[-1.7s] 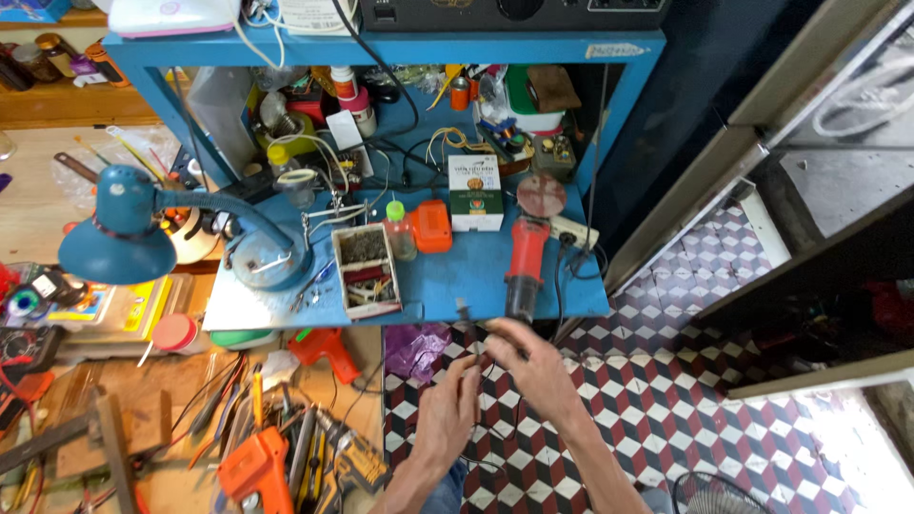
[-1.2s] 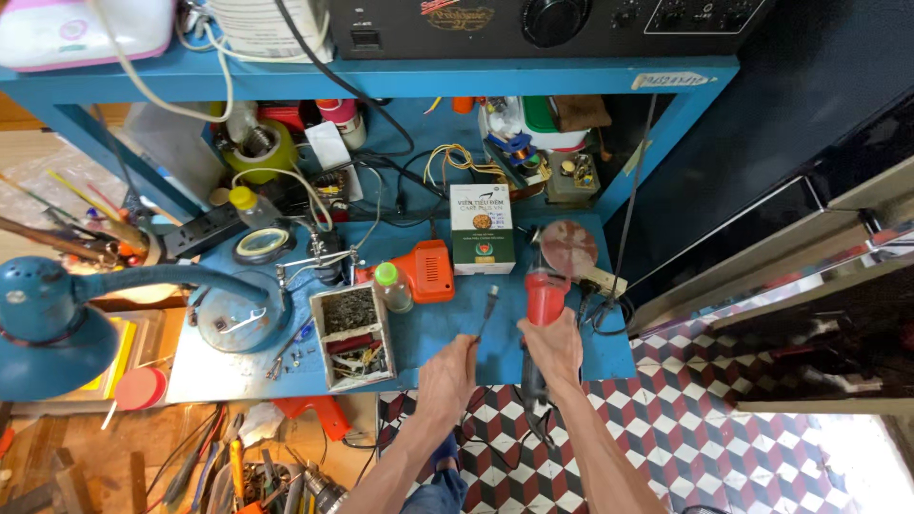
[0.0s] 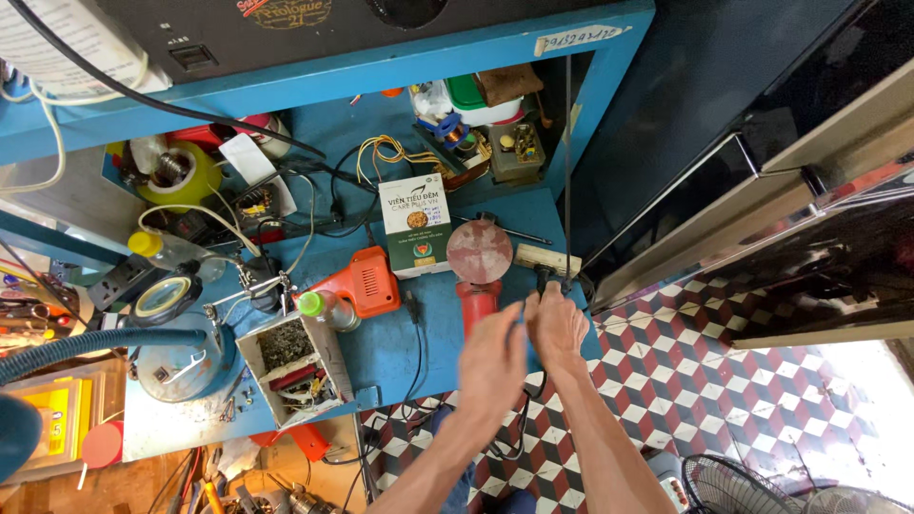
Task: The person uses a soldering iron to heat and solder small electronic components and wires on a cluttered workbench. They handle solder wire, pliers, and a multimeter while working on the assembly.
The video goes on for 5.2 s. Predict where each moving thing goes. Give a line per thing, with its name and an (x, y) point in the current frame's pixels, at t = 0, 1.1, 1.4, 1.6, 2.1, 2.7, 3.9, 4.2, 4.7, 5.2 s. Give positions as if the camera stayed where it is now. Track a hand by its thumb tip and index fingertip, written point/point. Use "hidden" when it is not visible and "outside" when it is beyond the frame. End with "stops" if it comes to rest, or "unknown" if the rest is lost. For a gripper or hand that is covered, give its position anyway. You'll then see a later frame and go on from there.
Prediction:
black soldering gun plug with cord: (413, 304) (413, 304) (412, 302) (422, 327) (555, 300) (534, 283) (538, 272) (537, 269) (538, 276) (538, 276)
black grinder plug with cord: (543, 276) (595, 365) (627, 396) hidden hidden hidden hidden hidden hidden hidden
left hand: (521, 330)/(515, 307) (479, 344)/(471, 326) (424, 336)/(410, 332) (433, 374)/(426, 375) (532, 320)/(529, 300) (545, 244)/(548, 233) (520, 252)/(528, 245) (518, 256)/(529, 249) (549, 239)/(548, 218) outside
right hand: (534, 295)/(549, 296) (587, 384)/(597, 392) (614, 406)/(631, 417) (580, 404)/(583, 396) (542, 305)/(556, 317) (534, 280)/(540, 293) (534, 277)/(543, 286) (532, 274)/(541, 284) (554, 305)/(571, 292) (521, 446)/(518, 426)

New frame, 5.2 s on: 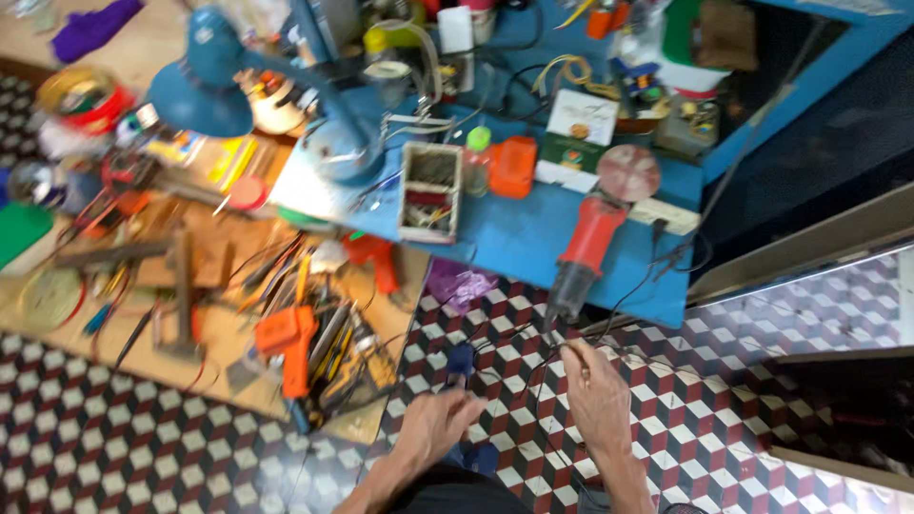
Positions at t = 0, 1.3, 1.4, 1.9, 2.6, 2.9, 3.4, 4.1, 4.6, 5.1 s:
orange soldering gun: (288, 340) (297, 334) (301, 335) (313, 331) (263, 375) (244, 369) (188, 338) (237, 348) (432, 432) (499, 418)
left hand: (479, 401)/(470, 417) (268, 354)/(258, 321) (285, 350)/(277, 311) (312, 349)/(305, 324) (207, 297)/(266, 292) (169, 240)/(215, 243) (190, 235)/(200, 244) (204, 228)/(240, 240) (437, 232)/(422, 207) (432, 231)/(423, 211)
right hand: (570, 353)/(572, 342) (308, 365)/(343, 327) (309, 364)/(349, 323) (326, 364)/(346, 319) (245, 356)/(287, 311) (234, 340)/(280, 321) (179, 343)/(184, 327) (220, 345)/(232, 330) (423, 390)/(452, 392) (486, 392)/(511, 394)

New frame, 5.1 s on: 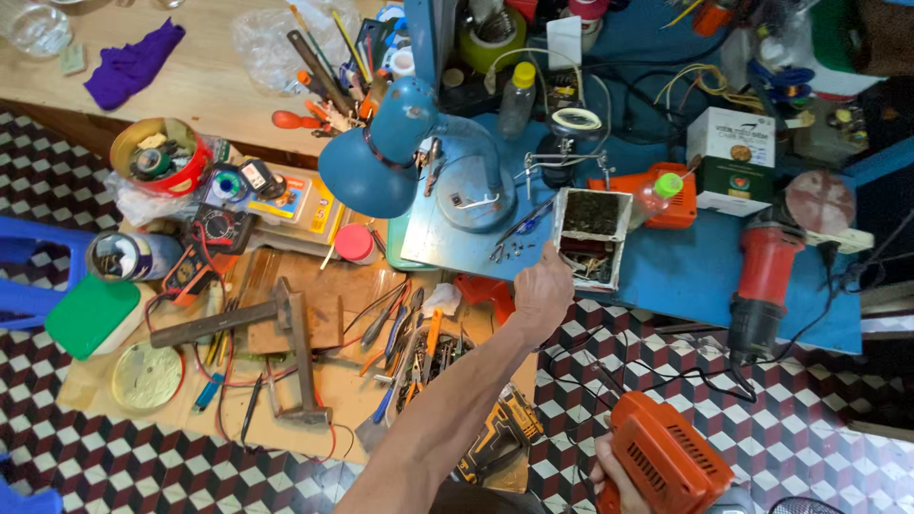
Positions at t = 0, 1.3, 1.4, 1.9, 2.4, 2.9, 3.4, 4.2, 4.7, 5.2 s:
orange soldering gun: (665, 457) (529, 504) (528, 510) (545, 512) (547, 497) (517, 477) (390, 319) (397, 371) (399, 328) (409, 318)
open cardboard box of small parts: (590, 238) (363, 299) (367, 302) (379, 304) (393, 321) (373, 307) (354, 308) (388, 313) (375, 295) (374, 292)
left hand: (565, 267)/(552, 246) (357, 317)/(347, 294) (360, 319)/(353, 294) (379, 327)/(372, 320) (389, 354)/(386, 341) (366, 335)/(353, 305) (305, 351)/(296, 319) (364, 297)/(364, 299) (356, 285)/(356, 296) (343, 290)/(355, 286)
right hand: (641, 429)/(663, 426) (484, 469)/(507, 474) (483, 473)/(506, 480) (494, 469)/(516, 476) (495, 456)/(515, 465) (478, 438)/(499, 444) (370, 341)/(379, 346) (353, 383)/(386, 367) (360, 340)/(374, 340) (370, 329)/(380, 335)

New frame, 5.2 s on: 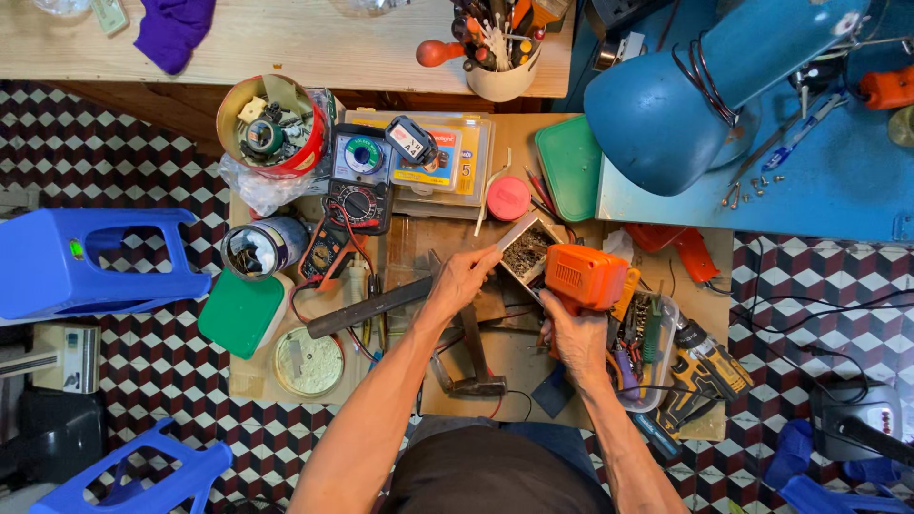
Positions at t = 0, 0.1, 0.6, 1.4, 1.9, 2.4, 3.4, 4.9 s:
orange soldering gun: (586, 278) (583, 280) (582, 286) (587, 293) (581, 297) (584, 300) (587, 305) (589, 308)
right hand: (544, 297)/(549, 300) (542, 297)/(547, 302) (541, 303)/(546, 306) (542, 308)/(551, 304) (539, 316)/(547, 317) (541, 318)/(548, 320) (543, 322)/(551, 322) (546, 326)/(552, 326)

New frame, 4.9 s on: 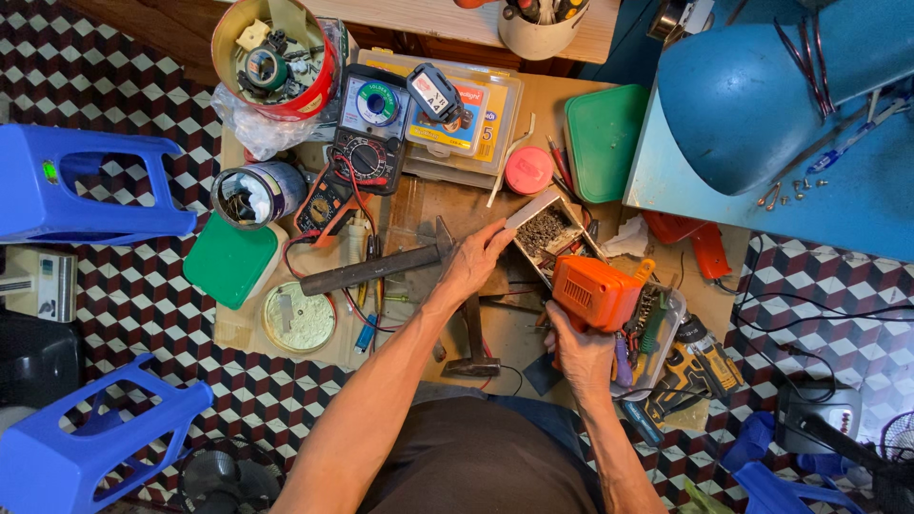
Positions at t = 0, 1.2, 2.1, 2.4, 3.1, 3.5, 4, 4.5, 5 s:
orange soldering gun: (596, 294) (594, 293) (621, 291) (616, 326) (619, 304) (623, 309) (627, 351) (651, 353) (672, 342)
blue spool of solder wire: (376, 103) (376, 103) (376, 103) (376, 103) (376, 103) (376, 103) (395, 100) (431, 204) (540, 335)
left hand: (509, 230)/(501, 220) (508, 231)/(502, 221) (499, 227)/(493, 212) (461, 299)/(461, 282) (473, 326)/(483, 317) (430, 286)/(422, 260) (416, 121)/(384, 57) (435, 230)/(424, 181) (542, 360)/(559, 298)
right hand: (550, 307)/(555, 308) (553, 311)/(557, 317) (572, 313)/(583, 311) (591, 342)/(613, 331) (595, 331)/(620, 309) (599, 327)/(609, 315) (598, 346)/(620, 330) (578, 344)/(588, 323) (582, 337)/(607, 300)

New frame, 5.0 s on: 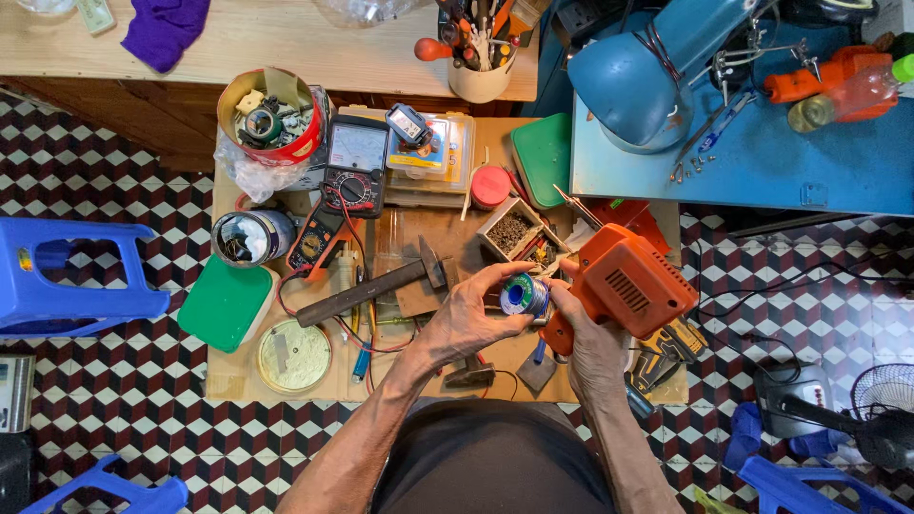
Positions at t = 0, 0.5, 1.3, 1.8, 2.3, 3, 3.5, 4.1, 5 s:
orange soldering gun: (630, 283) (619, 274) (637, 277) (618, 307) (609, 310) stops
blue spool of solder wire: (524, 296) (527, 298) (502, 302) (501, 275) (498, 233) (499, 209) stops
left hand: (530, 321)/(534, 267) (528, 322)/(544, 270) (498, 278)/(514, 280) (502, 243)/(506, 253) (521, 208)/(515, 217) (526, 198)/(521, 199) (530, 202)/(522, 202) stops
right hand: (559, 294)/(573, 264) (553, 294)/(577, 263) (573, 293)/(591, 269) (580, 344)/(569, 315) (588, 326)/(589, 309) (586, 320)/(586, 307) (585, 318)/(587, 303) stops

